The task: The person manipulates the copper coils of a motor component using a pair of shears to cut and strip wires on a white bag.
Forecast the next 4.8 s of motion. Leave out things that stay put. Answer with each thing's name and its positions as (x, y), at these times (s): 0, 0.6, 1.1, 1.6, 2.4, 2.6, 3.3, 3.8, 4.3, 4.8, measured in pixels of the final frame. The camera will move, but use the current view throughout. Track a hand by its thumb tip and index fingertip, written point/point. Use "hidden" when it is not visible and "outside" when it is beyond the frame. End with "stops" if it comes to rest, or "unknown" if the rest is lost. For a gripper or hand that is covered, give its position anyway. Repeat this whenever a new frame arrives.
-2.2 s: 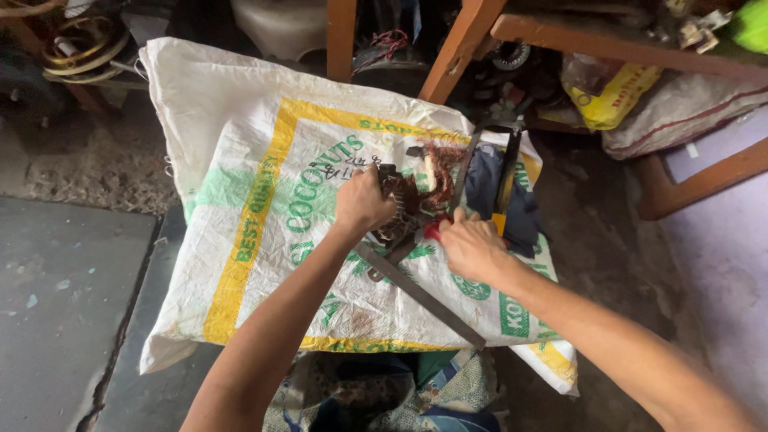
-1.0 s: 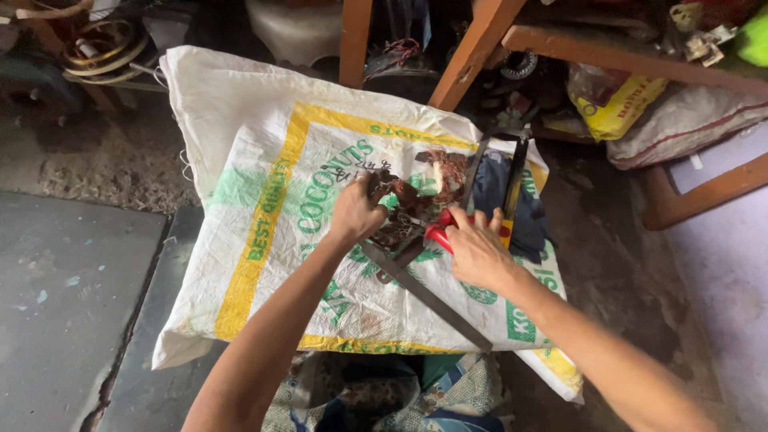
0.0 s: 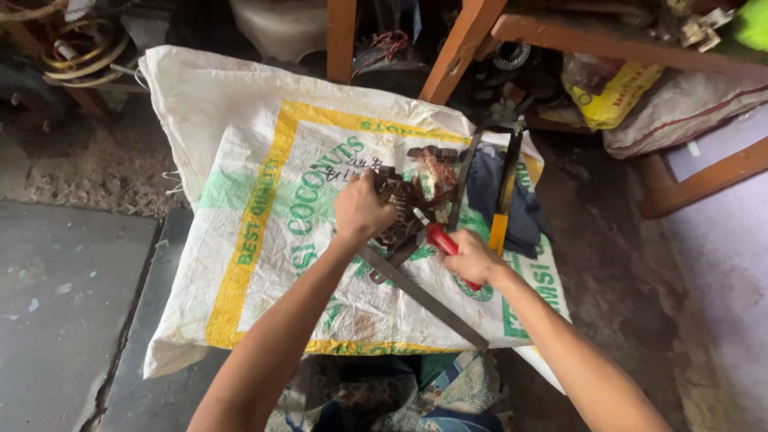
motor stator with copper coils: (394, 208) (380, 209) (380, 207) (382, 208) (383, 200) (384, 197) (380, 208) (373, 211) (375, 208) (377, 206)
red-handled shears: (443, 241) (443, 240) (443, 236) (442, 247) (437, 229) (436, 229) (443, 243) (471, 243) (459, 254) (461, 250)
tangled bundle of copper wire: (440, 175) (440, 175) (440, 175) (440, 175) (440, 175) (440, 175) (440, 175) (468, 204) (448, 193) (448, 193)
left hand: (385, 203)/(368, 183) (366, 206)/(355, 183) (367, 211)/(350, 184) (373, 208)/(350, 184) (381, 207)/(351, 185) (389, 209)/(347, 183) (364, 209)/(353, 182) (358, 205)/(351, 191) (358, 205)/(352, 180) (367, 206)/(350, 183)
right hand: (444, 264)/(444, 263) (449, 269)/(434, 258) (455, 271)/(452, 261) (455, 276)/(455, 260) (422, 265)/(429, 248) (414, 255)/(426, 243) (450, 266)/(448, 262) (482, 267)/(475, 261) (466, 276)/(466, 272) (486, 281)/(485, 269)

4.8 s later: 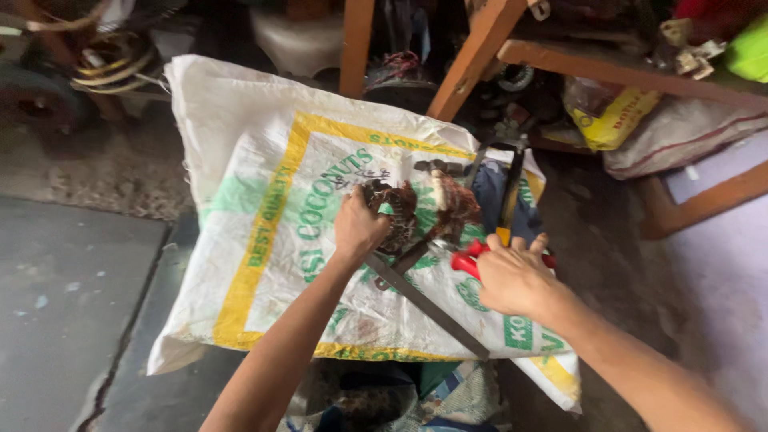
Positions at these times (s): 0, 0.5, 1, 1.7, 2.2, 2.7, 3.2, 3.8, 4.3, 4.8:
red-handled shears: (469, 258) (439, 231) (441, 242) (452, 247) (458, 253) (452, 236) (446, 244) (452, 246) (455, 241) (455, 240)
left hand: (379, 215)/(363, 193) (385, 219)/(365, 198) (390, 215)/(374, 196) (385, 219)/(382, 194) (384, 220)/(387, 192) (381, 219)/(374, 198) (388, 219)/(374, 198) (380, 220)/(379, 189) (377, 219)/(369, 192) (380, 221)/(370, 198)
right hand: (493, 289)/(492, 278) (450, 265)/(451, 259) (457, 269)/(456, 264) (458, 273)/(458, 274) (460, 281)/(453, 280) (467, 267)/(467, 248) (468, 270)/(463, 259) (465, 269)/(464, 269) (466, 269)/(462, 252) (467, 268)/(470, 247)

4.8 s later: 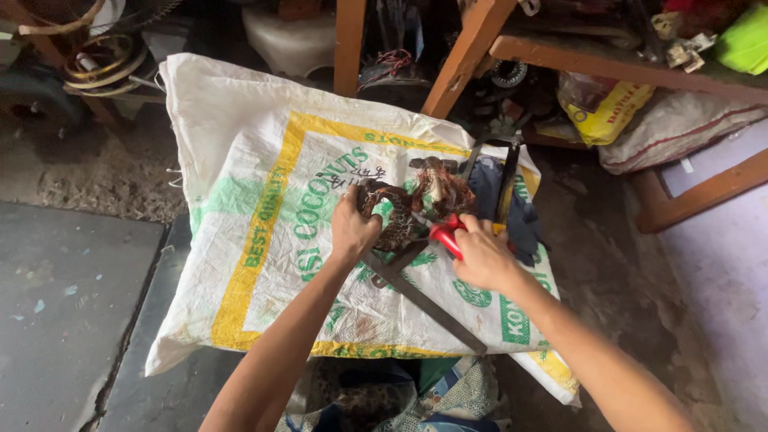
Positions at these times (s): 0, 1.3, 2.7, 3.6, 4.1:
red-handled shears: (448, 235) (463, 235) (434, 281) stops
tangled bundle of copper wire: (443, 192) (448, 200) (470, 192) stops
left hand: (372, 216)/(362, 193) (368, 217)/(361, 192) (388, 204)/(384, 192) (389, 201)/(384, 178) (361, 201)/(364, 175)
right hand: (459, 263)/(462, 242) (462, 253)/(454, 247) (421, 226)/(419, 220) (398, 225)/(394, 219) (426, 215)/(422, 219)

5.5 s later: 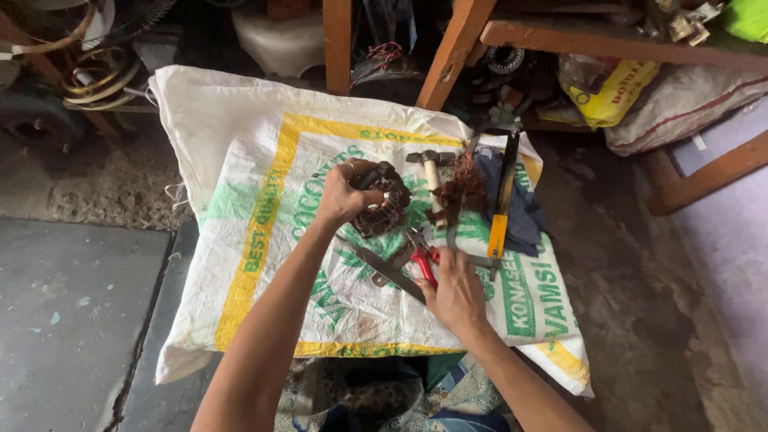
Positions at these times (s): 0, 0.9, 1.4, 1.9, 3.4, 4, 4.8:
motor stator with copper coils: (377, 199) (392, 205) (393, 210) (398, 217) (376, 211) (394, 204) (386, 200)
red-handled shears: (426, 262) (443, 257) (453, 258) (453, 256) (448, 255) (443, 255) (438, 254)
left hand: (374, 198)/(372, 168) (402, 217)/(400, 176) (391, 228)/(386, 183) (423, 246)/(411, 205) (376, 209)/(390, 184) (403, 206)/(404, 181) (420, 171)/(400, 160)
right hand: (418, 281)/(442, 249) (437, 268)/(438, 263) (448, 261)/(443, 263) (450, 260)/(443, 263) (448, 280)/(443, 268) (450, 281)/(453, 267) (441, 272)/(447, 272)

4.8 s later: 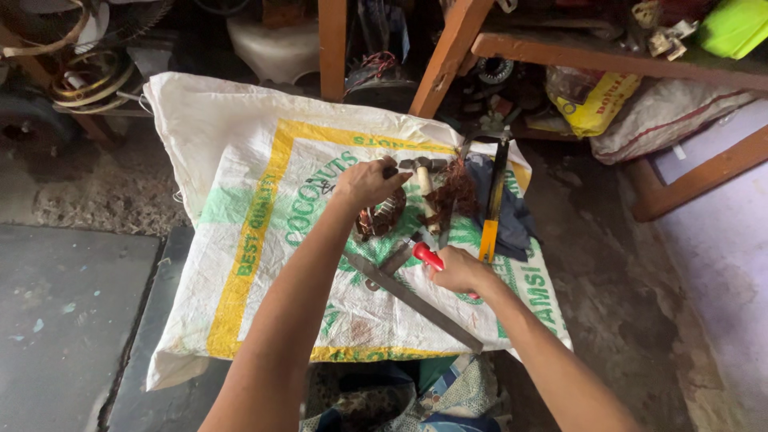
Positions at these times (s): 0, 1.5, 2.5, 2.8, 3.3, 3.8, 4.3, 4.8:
red-handled shears: (430, 256) (437, 256) (414, 255) stops
left hand: (412, 174)/(392, 164) (400, 207)/(404, 167) (397, 186)/(376, 166) (399, 188)/(379, 173) (398, 186)/(377, 169) (399, 190)/(377, 173) stops
right hand: (434, 274)/(439, 274) (435, 278)/(432, 275) (411, 273)/(408, 271) (410, 270)/(406, 268) (408, 264)/(415, 265) (407, 264)/(410, 266) (397, 271)/(405, 268) (403, 271)/(411, 272)

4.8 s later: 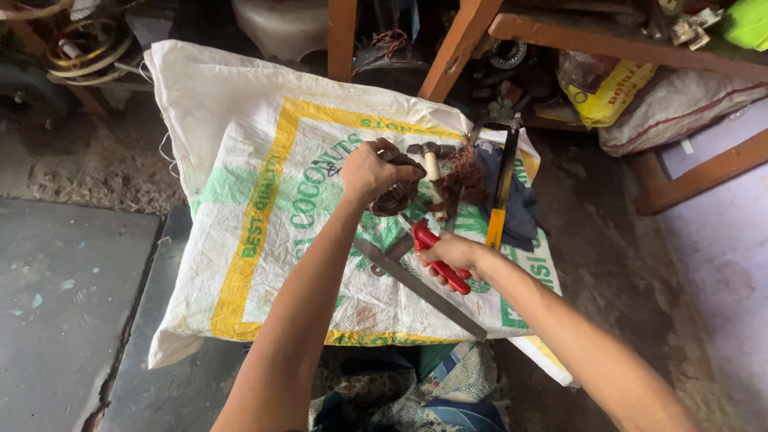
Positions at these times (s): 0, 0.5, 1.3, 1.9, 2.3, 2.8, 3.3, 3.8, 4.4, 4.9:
red-handled shears: (430, 245) (428, 245) (426, 248) (432, 235) (439, 241) (440, 244) (444, 241) (437, 246) (433, 246) (436, 227)
left hand: (418, 176)/(392, 159) (419, 178)/(398, 158) (418, 179)/(391, 156) (396, 167)/(376, 155) (419, 173)/(392, 156) (426, 180)/(399, 156) (418, 172)/(388, 154) (420, 175)/(392, 156) (413, 175)/(390, 158) (396, 164)/(381, 155)
right hand: (417, 258)/(424, 259) (413, 265)/(421, 263) (412, 271)/(426, 270) (433, 258)/(438, 249) (439, 262)/(434, 258) (438, 262)/(437, 258) (427, 256)/(438, 257) (419, 270)/(436, 263) (415, 270)/(439, 263) (464, 250)/(464, 231)

